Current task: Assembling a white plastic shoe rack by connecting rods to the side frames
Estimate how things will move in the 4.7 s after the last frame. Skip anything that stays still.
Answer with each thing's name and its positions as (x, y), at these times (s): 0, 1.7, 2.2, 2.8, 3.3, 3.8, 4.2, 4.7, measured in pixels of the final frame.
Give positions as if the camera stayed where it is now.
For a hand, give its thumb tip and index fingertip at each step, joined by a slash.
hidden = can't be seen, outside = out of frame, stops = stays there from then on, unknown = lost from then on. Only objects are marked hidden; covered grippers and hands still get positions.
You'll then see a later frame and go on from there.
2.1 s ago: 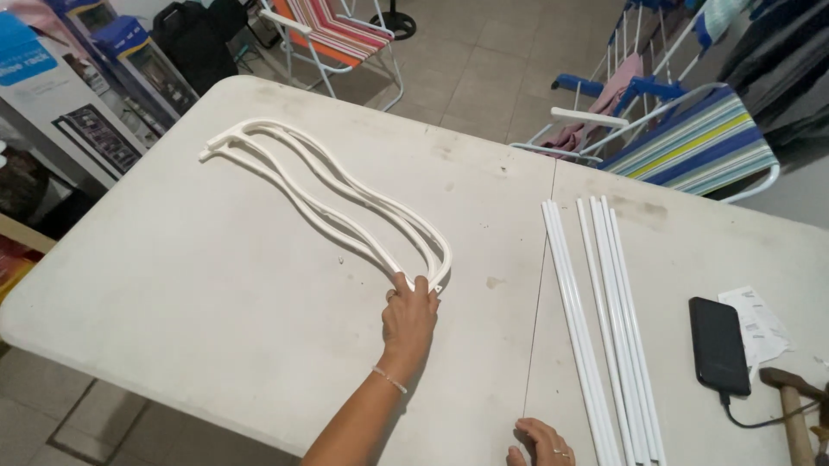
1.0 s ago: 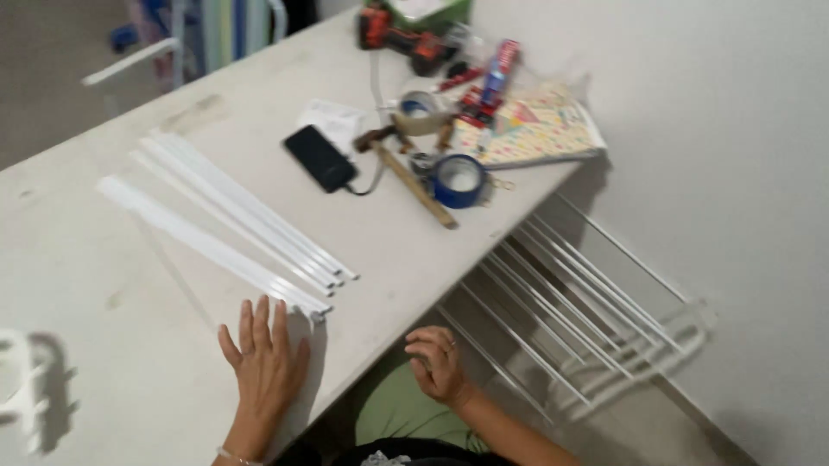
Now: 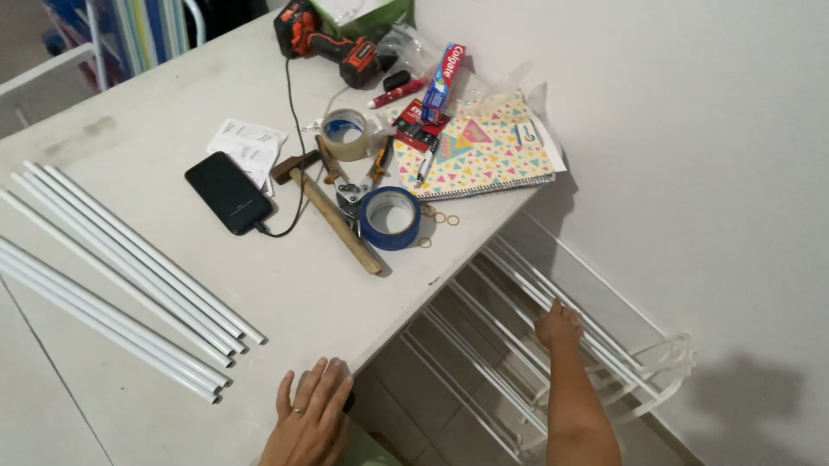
white shoe rack section: (544, 330) hidden hidden hidden hidden outside outside outside
left hand: (344, 415)/(351, 377) outside outside unknown

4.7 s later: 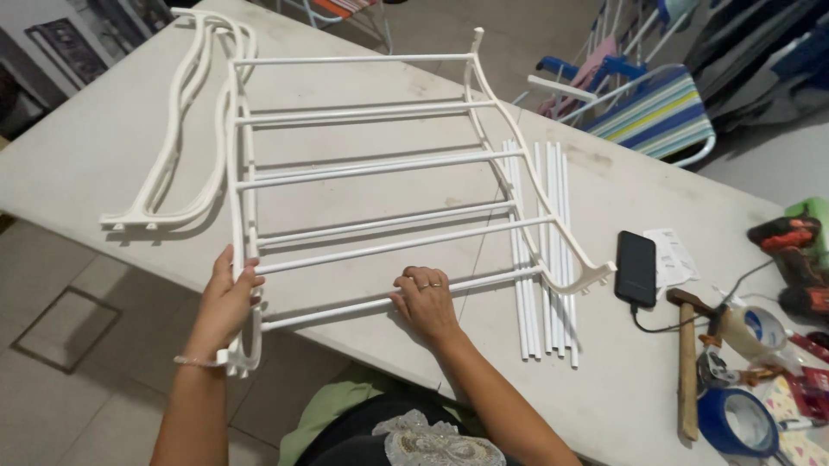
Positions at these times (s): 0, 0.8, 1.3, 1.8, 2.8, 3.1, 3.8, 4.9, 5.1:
white shoe rack section: (382, 188) (383, 186) (393, 185) (391, 180) (380, 171) (379, 169) (385, 170) (409, 169) (409, 169)
white rod: (404, 245) (419, 245) (416, 245) (417, 239) (375, 247) (378, 242) (380, 245) (637, 216) (612, 237)
white rod: (402, 298) (414, 299) (418, 298) (419, 292) (401, 291) (402, 288) (398, 291) (436, 283) (436, 283)
white rod: (378, 170) (394, 170) (398, 168) (392, 164) (386, 162) (387, 163) (388, 162) (408, 156) (408, 156)
white rod: (385, 223) (394, 222) (397, 221) (397, 218) (397, 215) (400, 214) (399, 213) (421, 208) (421, 208)
left hand: (249, 268)/(227, 249) (256, 246)/(274, 249) (258, 248)/(269, 252) (260, 246)/(272, 254) (535, 218)/(536, 211) (539, 215)/(539, 214) (544, 219)/(541, 219) (431, 287)/(450, 232) (425, 347)/(425, 310)
right hand: (389, 295)/(397, 285) (273, 271)/(273, 268) (271, 273)/(265, 271) (264, 291)/(275, 268) (565, 212)/(562, 207) (567, 218)/(562, 221) (562, 219)/(561, 218) (635, 336)/(628, 339) (610, 329)/(611, 325)

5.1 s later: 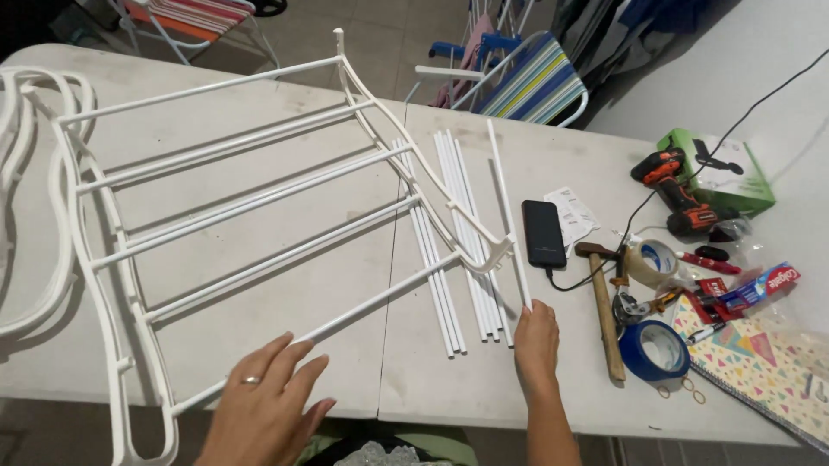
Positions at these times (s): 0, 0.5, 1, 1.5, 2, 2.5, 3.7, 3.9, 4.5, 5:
white shoe rack section: (259, 220) (261, 228) (246, 220) (240, 221) (238, 233) (235, 223) stops
white rod: (510, 220) (518, 246) (518, 246) (518, 246) (518, 246) (518, 246) (518, 246) (518, 246) (518, 246) (515, 230)
white rod: (317, 334) (319, 339) (291, 349) (278, 352) (277, 341) (277, 342) (678, 114) (625, 153) (473, 283) (457, 288)
white rod: (253, 206) (256, 212) (235, 207) (228, 208) (228, 217) stops
white rod: (282, 258) (287, 264) (266, 266) (260, 266) stops
left hand: (335, 399)/(323, 361) (426, 293)/(432, 278) (460, 279)/(451, 279) (456, 283)/(446, 283) (439, 266)/(429, 271) (316, 354)/(326, 350) (309, 406)/(310, 408) (313, 401)/(316, 403) (312, 398)/(322, 394) (383, 382)/(383, 354)
right hand: (529, 309)/(531, 303) (485, 289)/(503, 274) (492, 270)/(477, 282) (489, 277)/(481, 282) (473, 296)/(466, 305) (360, 343)/(364, 320) outside (754, 45)/(773, 34) (455, 199)/(458, 175) (525, 245)/(521, 236)

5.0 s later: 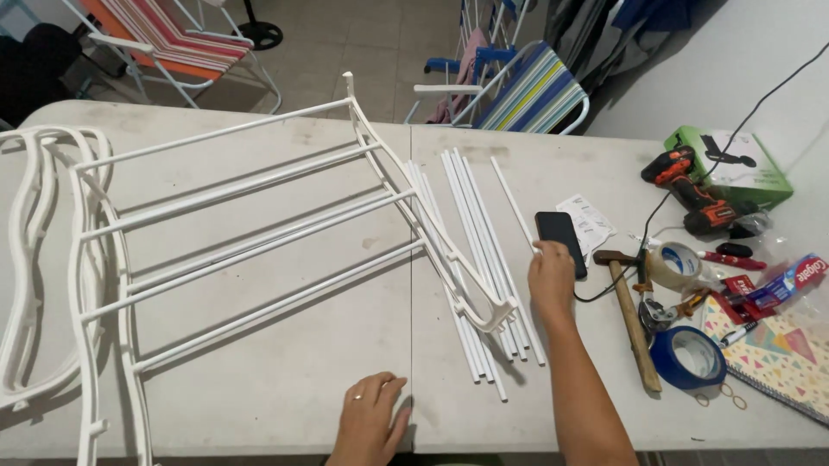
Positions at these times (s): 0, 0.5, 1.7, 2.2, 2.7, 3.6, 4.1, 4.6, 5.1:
white shoe rack section: (253, 252) (253, 252) (253, 252) (253, 252) (257, 267) (257, 265) (273, 263) (286, 255) (280, 261)
bundle of white rods: (473, 265) (473, 260) (483, 240) (494, 243) (501, 245) stops
white rod: (528, 243) (521, 247) (510, 252) (522, 244) (531, 253) stops
white rod: (250, 254) (250, 254) (250, 254) (250, 254) (250, 254) (243, 273) (270, 272) (285, 266) (263, 266)
white rod: (278, 306) (278, 306) (278, 306) (278, 306) (278, 306) (271, 328) (289, 319) (300, 313) (301, 320)
left hand: (409, 409)/(406, 380) (499, 379)/(477, 326) (513, 370)/(513, 328) (512, 374)/(512, 339) (413, 256)/(413, 240) (426, 235)/(414, 230) (335, 260)/(327, 250) (86, 331)/(121, 312) (67, 303)/(94, 301)
right hand: (540, 255)/(534, 246) (546, 309)/(544, 288) (498, 379)/(505, 328) (514, 332)/(515, 304) (508, 327)/(499, 296) (501, 381)/(488, 373) (503, 369)/(497, 352) (517, 357)/(500, 345) (520, 365)/(505, 341)

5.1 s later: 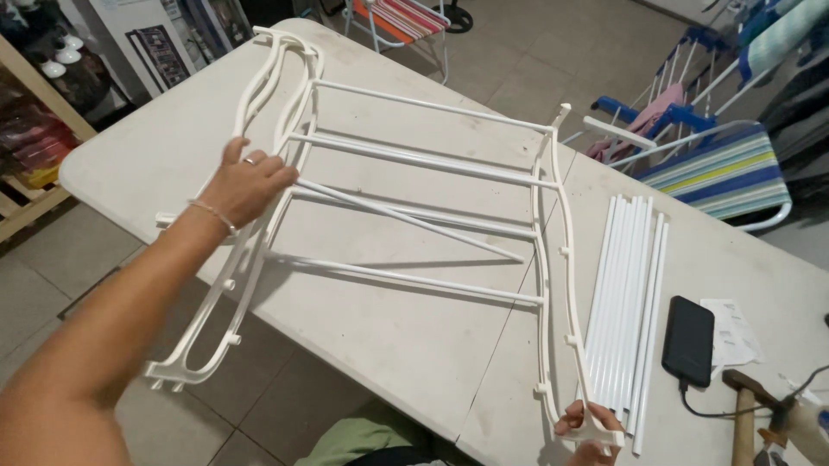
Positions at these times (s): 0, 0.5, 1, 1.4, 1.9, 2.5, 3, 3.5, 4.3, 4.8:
white rod: (402, 217) (519, 230) (790, 259) (638, 324) hidden hidden hidden hidden hidden hidden
white rod: (405, 278) (403, 281) (403, 281) (403, 281) (391, 279) (393, 273) (397, 279) (407, 281) (404, 255) (405, 252)
right hand: (602, 435)/(592, 404) (593, 464)/(633, 386) (701, 411)/(719, 386) (611, 380)/(627, 354) (594, 374)/(591, 353) (636, 462)/(589, 404) (622, 447)/(586, 403) (632, 445)/(600, 402) (623, 438)/(590, 402) (621, 441)/(589, 403)

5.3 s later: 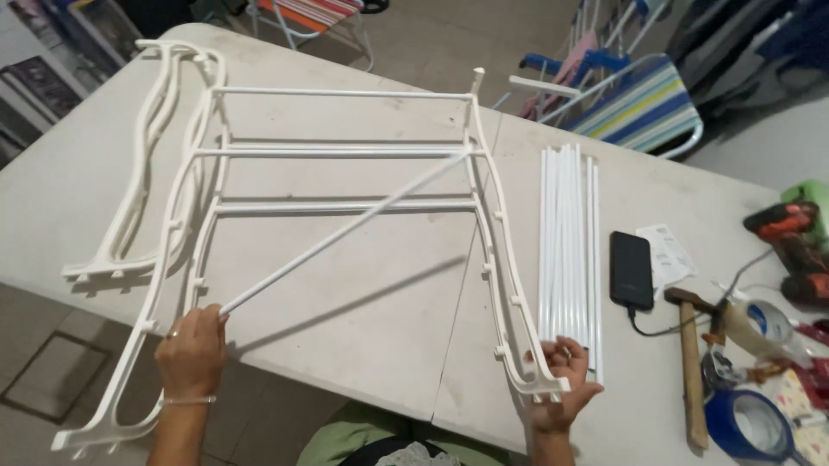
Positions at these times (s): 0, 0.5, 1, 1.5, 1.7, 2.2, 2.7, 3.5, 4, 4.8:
white rod: (337, 237) (604, 191) (661, 163) (581, 261) (579, 260) hidden hidden hidden hidden hidden
left hand: (226, 315)/(217, 312) (504, 333)/(510, 327) (512, 377)/(518, 349) (432, 339)/(436, 326) (434, 269)/(433, 251) (468, 167)/(472, 160) (470, 176)/(474, 168) (351, 175)/(347, 146) (196, 205)/(186, 196) (193, 219)/(187, 205)
right hand: (597, 385)/(556, 342) (543, 307)/(536, 275) (620, 288)/(625, 276) (571, 300)/(581, 299) (559, 278)/(569, 276) (502, 259)/(500, 253) (508, 264)/(495, 259) (523, 256)/(533, 241) (290, 183)/(290, 166) (189, 180)/(212, 185)

